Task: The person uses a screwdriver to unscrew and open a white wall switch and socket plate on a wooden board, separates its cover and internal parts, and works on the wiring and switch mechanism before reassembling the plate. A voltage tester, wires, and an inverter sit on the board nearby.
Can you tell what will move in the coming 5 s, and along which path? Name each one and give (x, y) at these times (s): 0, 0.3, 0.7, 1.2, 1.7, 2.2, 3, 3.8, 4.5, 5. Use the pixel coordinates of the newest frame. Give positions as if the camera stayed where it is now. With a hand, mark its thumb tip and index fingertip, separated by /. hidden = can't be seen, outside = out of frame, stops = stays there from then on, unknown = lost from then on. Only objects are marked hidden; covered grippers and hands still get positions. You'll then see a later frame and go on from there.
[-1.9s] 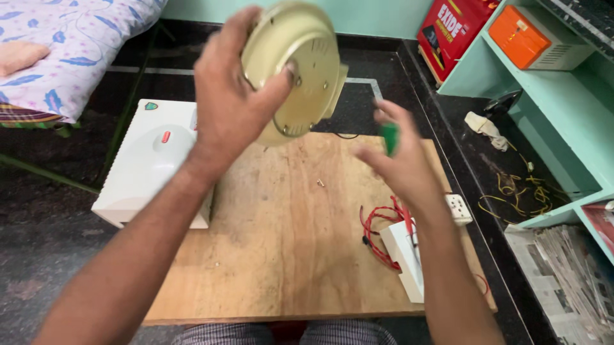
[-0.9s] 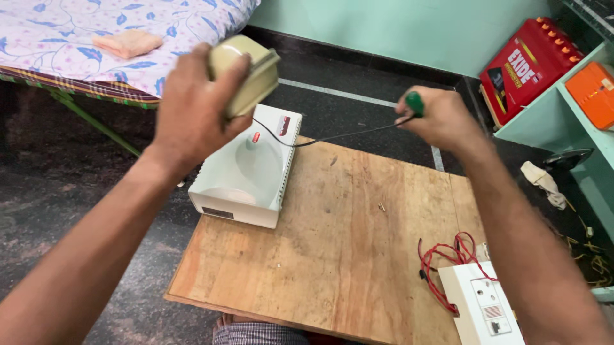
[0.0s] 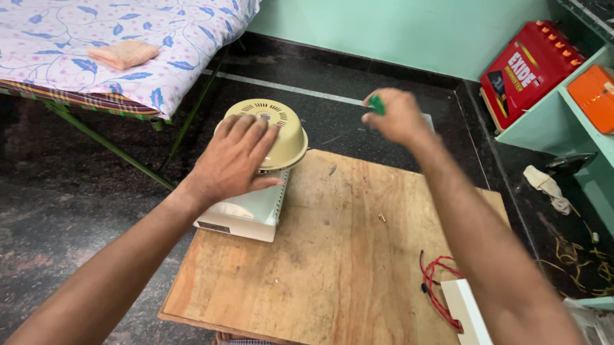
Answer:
beige round voltage stabilizer: (266, 134) (267, 135) (254, 133) stops
green-handled screwdriver: (377, 105) (350, 140) (472, 207) (481, 233) (457, 218) (459, 223) (490, 237) outside (586, 331) (517, 288)
white switch and socket box: (466, 312) (466, 312) (466, 312) (466, 312) (466, 312) (466, 312) (466, 312) (466, 312) (493, 329) (455, 192)
twisted red wire: (436, 286) (436, 286) (436, 286) (436, 286) (436, 286) (436, 286) (436, 286) (436, 286) (436, 286) (447, 269)
left hand: (282, 182)/(277, 123) (280, 175)/(262, 112) (380, 228)/(390, 212) (347, 224)/(369, 204) (275, 306)/(242, 271) (355, 284)/(319, 243) (365, 238)/(373, 218) (389, 210)/(396, 204) (473, 333)/(540, 343) (452, 230)/(451, 155)
right hand: (362, 118)/(364, 105) (336, 153)/(346, 149) (436, 204)/(437, 186) (448, 228)/(445, 217) (498, 171)/(464, 194) (498, 183)/(464, 201) (556, 213)/(505, 221) outside (551, 317)/(549, 323) (485, 287)/(487, 276)

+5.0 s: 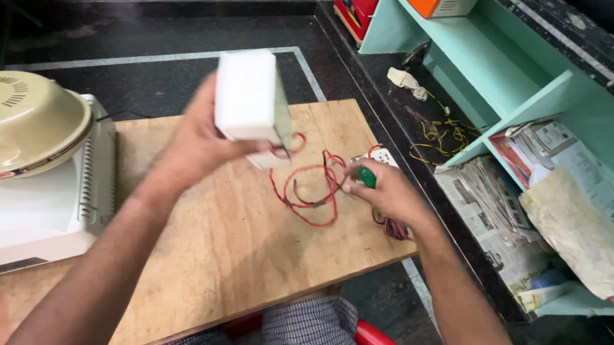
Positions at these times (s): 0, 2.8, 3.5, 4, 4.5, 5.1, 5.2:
green-handled screwdriver: (366, 177) outside (292, 76) (263, 113) (249, 183) (250, 160) (245, 159)
white switch and socket box: (253, 105) (199, 147) (211, 182) (213, 181) (214, 183) (224, 194) (220, 194)
twisted red wire: (309, 187) (296, 108) (262, 133) (230, 143) (197, 133) stops
left hand: (269, 147)/(245, 68) (190, 132)/(187, 130) (189, 169)/(205, 163) (190, 172)/(198, 160) (184, 169)/(197, 177) (172, 192)/(162, 190) (180, 187)/(168, 175)
right hand: (342, 188)/(344, 177) outside (289, 87)/(293, 81) (260, 126)/(265, 115) (244, 211)/(237, 170) (243, 187)/(230, 169) (242, 186)/(232, 169)

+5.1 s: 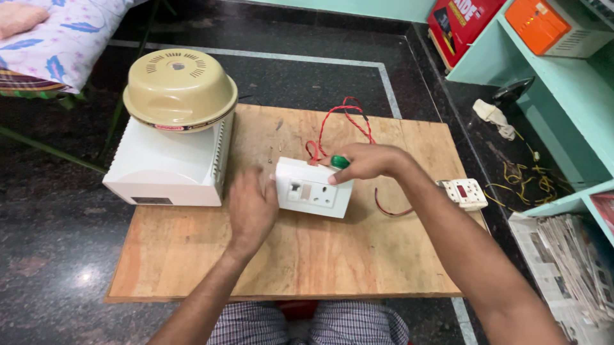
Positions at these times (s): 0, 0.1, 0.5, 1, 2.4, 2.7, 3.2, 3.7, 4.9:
green-handled screwdriver: (341, 163) (336, 161) (356, 152) (344, 164) (458, 140) (446, 163) (400, 210) (419, 215) (391, 177)
white switch and socket box: (313, 188) (312, 187) (316, 188) (304, 189) (310, 188) (308, 175) (308, 183) (309, 176) (319, 165)
white rectangular cover frame: (312, 193) (312, 192) (313, 197) hidden (303, 200) (300, 181) (307, 177) (314, 173) hidden
left hand: (274, 176)/(264, 172) (284, 172)/(276, 160) (314, 168)/(303, 164) (339, 217)/(326, 191) (331, 227)/(274, 171) (330, 198)/(292, 147) (335, 190)/(303, 154) (314, 202)/(329, 158) (332, 173)/(315, 152)
right hand: (331, 185)/(320, 167) (329, 184)/(320, 168) (337, 169)/(339, 159) (333, 176)/(341, 175) (461, 96)/(432, 102) (523, 155)/(476, 152) (419, 239)/(414, 221) (434, 242)/(431, 219) (414, 205)/(403, 181)

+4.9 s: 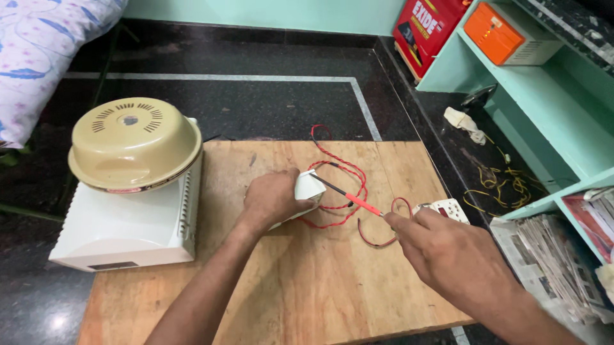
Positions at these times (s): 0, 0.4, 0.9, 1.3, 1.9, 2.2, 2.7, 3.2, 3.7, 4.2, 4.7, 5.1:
green-handled screwdriver: (376, 212) (372, 213) (373, 218) (375, 218) (341, 238) (333, 253) (336, 234) (332, 247) (337, 243) (341, 225) (339, 225) (335, 232)
white switch and socket box: (298, 196) (297, 195) (297, 196) (286, 199) (293, 195) (292, 194) (291, 194) (292, 193) (291, 190) (289, 186) stops
left hand: (313, 204)/(293, 182) (309, 204)/(295, 183) (310, 201)/(292, 182) (263, 175)/(261, 161) (282, 217)/(270, 186) (284, 218)/(271, 187) (281, 215)/(269, 185) (282, 215)/(270, 185) (283, 213)/(270, 183) stops
right hand: (403, 241)/(389, 215) (416, 253)/(382, 221) (400, 250)/(386, 226) (403, 254)/(388, 229) (368, 280)/(352, 251) (352, 291)/(342, 264) (370, 278)/(347, 248) (351, 284)/(342, 259) (354, 271)/(347, 252) (369, 257)/(351, 236) (373, 258)/(349, 235) (355, 261)/(347, 241)

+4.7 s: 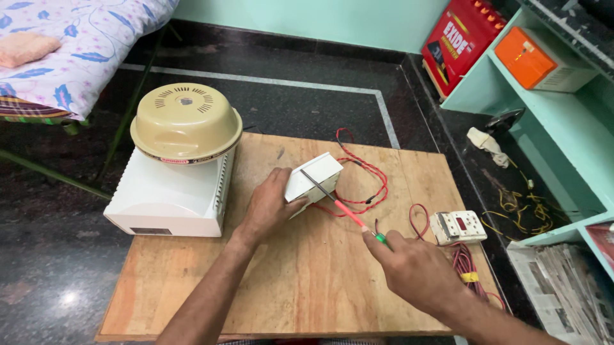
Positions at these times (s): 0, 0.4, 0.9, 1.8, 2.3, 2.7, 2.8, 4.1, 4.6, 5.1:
green-handled screwdriver: (358, 221) (354, 227) (374, 225) (492, 223) (460, 165) (423, 159) (420, 160) (414, 181) (395, 226) (400, 242)
white switch and socket box: (313, 181) (313, 180) (308, 184) (330, 201) (325, 209) (322, 206) (322, 206) (324, 203) (318, 185) (319, 189)
left hand: (305, 200)/(292, 175) (307, 202)/(293, 176) (303, 204)/(291, 174) (339, 221)/(319, 186) (340, 233)/(326, 194) (339, 228)/(323, 192) (339, 229)/(323, 193) (334, 222)/(318, 185) (327, 201)/(307, 167) (318, 196)/(319, 166)
right hand: (388, 257)/(367, 232) (371, 256)/(364, 237) (392, 256)/(390, 230) (553, 217)/(549, 203) outside/(541, 139) (576, 122)/(476, 140) (569, 125)/(473, 140) (558, 199)/(474, 177) (507, 311)/(439, 263) (510, 320)/(444, 290)

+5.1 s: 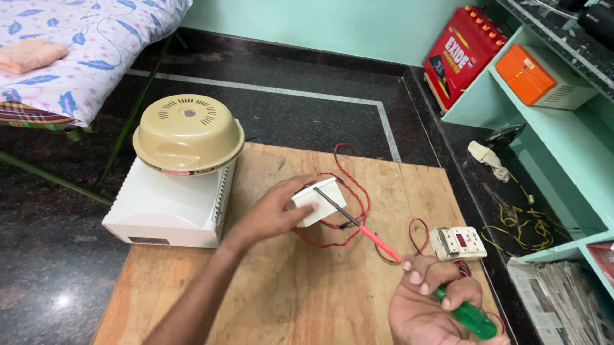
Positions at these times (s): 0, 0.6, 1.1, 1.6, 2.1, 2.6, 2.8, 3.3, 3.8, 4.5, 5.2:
green-handled screwdriver: (398, 258) (448, 226) (337, 204) (344, 205) (370, 233) (437, 294) outside outside (455, 273) (362, 126) (393, 310)
white switch and socket box: (319, 202) (330, 208) (329, 209) (328, 212) (336, 229) (344, 259) (344, 259) (338, 256) (351, 240) (314, 195) (315, 184)
white rectangular cover frame: (314, 187) (325, 195) (320, 199) (321, 197) (300, 196) (372, 168) (392, 195) stops
twisted red wire: (349, 196) (349, 196) (349, 196) (349, 196) (349, 196) (349, 196) (349, 196) (349, 196) (349, 196) (347, 158) (351, 196)
left hand: (317, 209)/(319, 179) (340, 231)/(339, 179) (329, 209)/(332, 183) (329, 207)/(333, 182) (274, 167)/(312, 157) (361, 143)/(368, 138) (386, 167)/(385, 163) (343, 257)/(370, 210) (331, 249)/(368, 218) (303, 231)/(309, 162) (314, 216)/(294, 166)
right hand: (508, 343)/(441, 309) (426, 253)/(437, 212) (325, 238)/(331, 192) (323, 234)/(333, 185) (349, 259)/(369, 199) (411, 307)/(420, 265) (459, 343)/(458, 302) (459, 340)/(452, 304) (426, 272)/(422, 255) (360, 144)/(362, 138) (349, 297)/(346, 263)

